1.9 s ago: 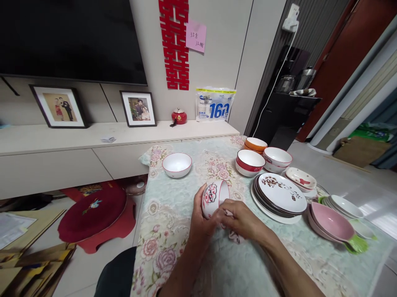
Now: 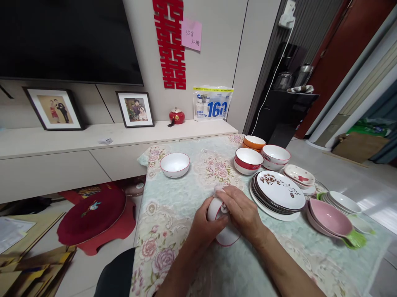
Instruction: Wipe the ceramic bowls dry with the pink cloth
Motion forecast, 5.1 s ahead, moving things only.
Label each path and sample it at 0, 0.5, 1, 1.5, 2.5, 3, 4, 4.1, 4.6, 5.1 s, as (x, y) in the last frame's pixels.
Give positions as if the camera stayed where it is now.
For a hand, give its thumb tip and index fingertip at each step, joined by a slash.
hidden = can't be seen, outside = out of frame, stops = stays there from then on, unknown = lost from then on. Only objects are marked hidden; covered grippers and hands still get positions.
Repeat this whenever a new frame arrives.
white ceramic bowl with red rim and floral print: (222, 219) (216, 205) (218, 212) (213, 202) (213, 203) (218, 212) (220, 205) (220, 204) (208, 198) (216, 204)
pink cloth: (222, 196) (231, 207) (223, 194) (227, 209) (227, 208) (227, 200) (235, 195) (235, 197) (234, 200) (228, 189)
left hand: (228, 215)/(224, 196) (221, 208)/(208, 188) (225, 214)/(213, 189) (220, 207)/(202, 187) (218, 207)/(201, 187) (229, 218)/(214, 190) (229, 216)/(215, 191) (227, 214)/(213, 192) (202, 194)/(201, 188) (222, 204)/(211, 194)
right hand: (228, 203)/(217, 192) (229, 193)/(225, 191) (231, 204)/(221, 194) (225, 193)/(222, 193) (223, 193)/(220, 194) (236, 201)/(225, 192) (235, 197)/(230, 184) (234, 194)/(229, 184) (234, 190)/(231, 188) (219, 204)/(215, 207)

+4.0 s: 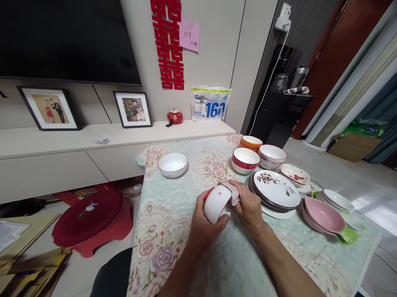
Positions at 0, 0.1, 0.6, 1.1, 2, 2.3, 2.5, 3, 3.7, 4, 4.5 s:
white ceramic bowl with red rim and floral print: (217, 204) (218, 203) (206, 197) (214, 203) (204, 197) (205, 195) stops
pink cloth: (232, 194) (232, 195) (231, 199) (225, 188) (203, 234) (210, 220) (208, 224) (220, 224) (212, 227) (217, 228) (215, 229)
left hand: (226, 214)/(212, 190) (224, 213)/(210, 191) (199, 193)/(199, 188) (219, 203)/(208, 193) (194, 192)/(193, 186) unknown
right hand: (232, 196)/(227, 183) (232, 193)/(227, 183) (231, 189)/(228, 188) (217, 203)/(212, 206) (209, 221)/(194, 208) (212, 213)/(203, 212) (212, 216)/(202, 215) (218, 213)/(204, 209) (214, 217)/(203, 219) (214, 215)/(202, 213) (215, 216)/(202, 213)

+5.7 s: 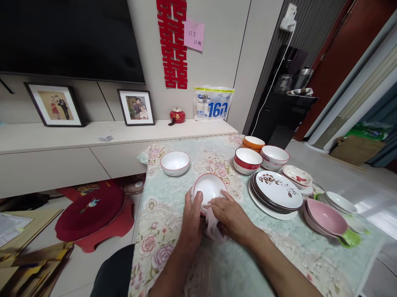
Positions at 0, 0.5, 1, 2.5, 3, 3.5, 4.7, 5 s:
white ceramic bowl with red rim and floral print: (208, 192) (223, 198) (222, 207) (221, 212) (221, 206) (227, 212) (227, 206) (227, 215)
pink cloth: (213, 224) (245, 201) hidden (216, 229) (238, 217) (255, 208) (253, 204) (248, 211)
left hand: (201, 190)/(202, 187) (209, 193)/(212, 193) (218, 203)/(211, 209) (217, 203)/(220, 210) (218, 201)/(214, 208) (224, 208)/(218, 215) (218, 204)/(219, 204) (228, 214)/(218, 218)
right hand: (219, 214)/(207, 214) (242, 187)/(234, 186) unknown

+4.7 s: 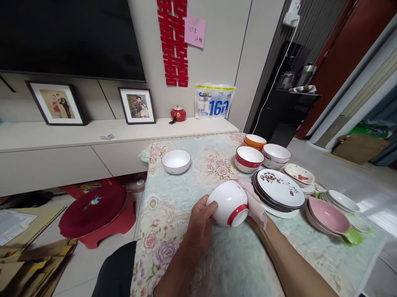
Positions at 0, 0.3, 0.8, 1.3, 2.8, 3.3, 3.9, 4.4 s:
white ceramic bowl with red rim and floral print: (228, 204) (228, 213) (222, 206) (216, 203) (227, 204) (224, 205) (229, 213) (229, 218)
pink cloth: (254, 202) (249, 210) (236, 214) (225, 187) (225, 186) (236, 224) (251, 224) (245, 233)
left hand: (219, 202)/(220, 202) (229, 212)/(219, 216) (223, 205)/(217, 210) (218, 201)/(217, 201) (224, 201)/(221, 199) (228, 208)/(219, 215) (218, 198)/(217, 213) (231, 211)/(224, 221)
right hand: (237, 186)/(233, 182) (238, 189)/(232, 184) (234, 193)/(224, 182) (221, 212)/(209, 201) (219, 214)/(206, 200) (235, 193)/(228, 184) (237, 182)/(228, 185) (238, 195)/(229, 190)

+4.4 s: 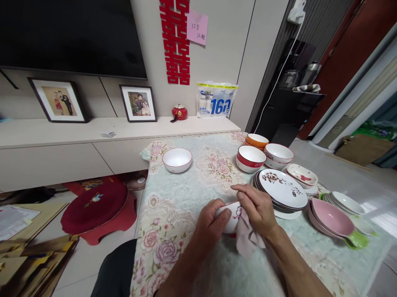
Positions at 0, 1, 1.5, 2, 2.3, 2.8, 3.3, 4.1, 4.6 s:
white ceramic bowl with red rim and floral print: (231, 219) (234, 215) (223, 212) (225, 207) (221, 206) (220, 205) (231, 206) (222, 207) (230, 209)
pink cloth: (247, 233) (258, 225) (230, 236) (245, 220) (228, 212) (228, 217) (256, 216) (233, 217) (245, 183)
left hand: (233, 211)/(226, 221) (224, 205)/(216, 216) (230, 210)/(222, 217) (222, 201)/(214, 211) (221, 199)/(216, 208) (222, 201)/(214, 210) (219, 202)/(215, 206) (226, 208)/(216, 215) (227, 209)/(217, 216)
right hand: (240, 195)/(230, 189) (241, 181)/(234, 182) (229, 203)/(220, 192) (241, 180)/(232, 181) (236, 192)/(233, 185) (234, 189)/(227, 179) (246, 178)/(236, 184) (236, 191)/(227, 183) (247, 182)/(246, 174)

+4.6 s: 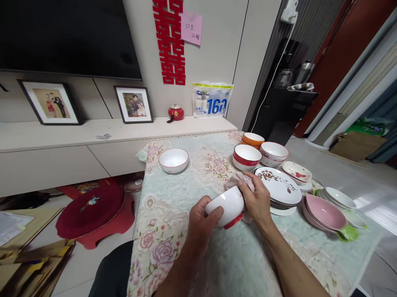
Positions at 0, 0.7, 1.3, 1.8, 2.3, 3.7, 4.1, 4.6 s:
white ceramic bowl with red rim and floral print: (225, 208) (224, 205) (224, 209) (231, 210) (219, 206) (232, 208) (223, 213) (222, 200)
pink cloth: (241, 181) (241, 190) (240, 195) (252, 201) (226, 209) hidden (233, 202) (242, 190)
left hand: (222, 207)/(212, 215) (220, 205)/(211, 212) (222, 209)/(211, 216) (225, 211)/(217, 214) (225, 214)/(220, 218) (222, 207)/(220, 209) (227, 213)/(216, 216) (209, 198)/(211, 192)
right hand: (242, 180)/(242, 173) (239, 179)/(228, 181) (235, 182)/(233, 189) (242, 182)/(247, 193) (223, 207)/(217, 208) unknown

